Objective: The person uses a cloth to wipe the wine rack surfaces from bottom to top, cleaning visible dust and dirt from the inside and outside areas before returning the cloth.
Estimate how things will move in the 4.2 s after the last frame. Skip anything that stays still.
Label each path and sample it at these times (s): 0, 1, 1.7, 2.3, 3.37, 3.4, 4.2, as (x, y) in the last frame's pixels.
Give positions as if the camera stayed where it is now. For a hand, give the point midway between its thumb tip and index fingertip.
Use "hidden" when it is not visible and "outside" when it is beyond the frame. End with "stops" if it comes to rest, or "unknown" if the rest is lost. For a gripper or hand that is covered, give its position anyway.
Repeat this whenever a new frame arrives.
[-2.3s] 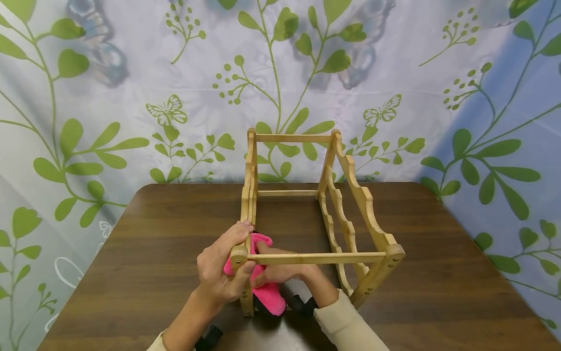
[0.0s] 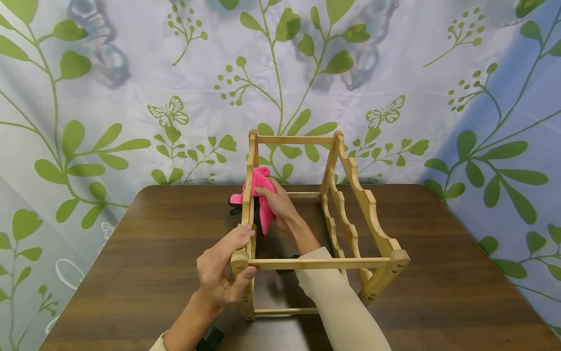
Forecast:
pink and black cloth: (258, 195) (260, 224) (269, 278) (265, 232) (262, 163) (262, 163) (260, 185)
right hand: (258, 184) (258, 216) (258, 268) (264, 225) (269, 142) (268, 142) (262, 166)

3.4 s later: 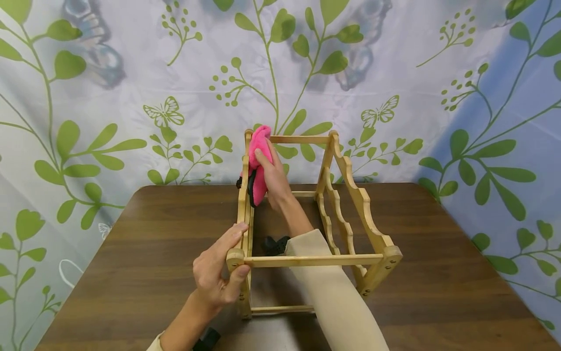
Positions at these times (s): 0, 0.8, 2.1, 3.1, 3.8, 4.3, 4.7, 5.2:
pink and black cloth: (258, 163) (256, 185) (259, 246) (253, 219) (268, 280) (315, 291) (282, 262) (327, 261)
right hand: (263, 142) (257, 166) (257, 237) (252, 218) (278, 300) (331, 317) (245, 277) (292, 267)

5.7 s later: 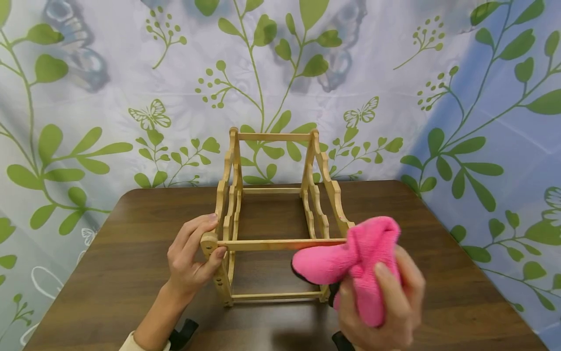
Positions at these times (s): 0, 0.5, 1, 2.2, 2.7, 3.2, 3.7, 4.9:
wooden wine rack: (276, 216) (275, 217) (271, 215) (267, 213) (268, 213) (269, 214) (269, 213) (262, 215)
pink and black cloth: (334, 247) (360, 245) (354, 250) (325, 289) (321, 295) (320, 300) (326, 287) (318, 264)
left hand: (223, 235) (222, 235) (273, 234) (277, 237) (278, 238) (278, 238) (278, 237) (254, 236)

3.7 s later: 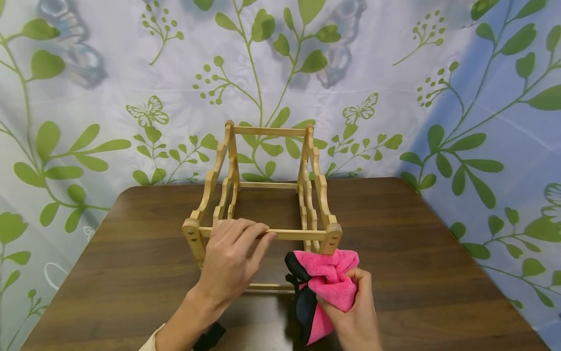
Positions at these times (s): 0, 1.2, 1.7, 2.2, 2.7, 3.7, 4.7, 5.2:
pink and black cloth: (323, 285) (315, 262) (315, 253) (317, 223) (335, 202) (362, 198) (321, 238) (359, 262)
left hand: (275, 234) (251, 233) (290, 254) (283, 260) (255, 264) (230, 252) (203, 219) (197, 212)
right hand: (335, 287) (319, 277) (314, 259) (319, 228) (338, 202) (369, 197) (332, 244) (367, 268)

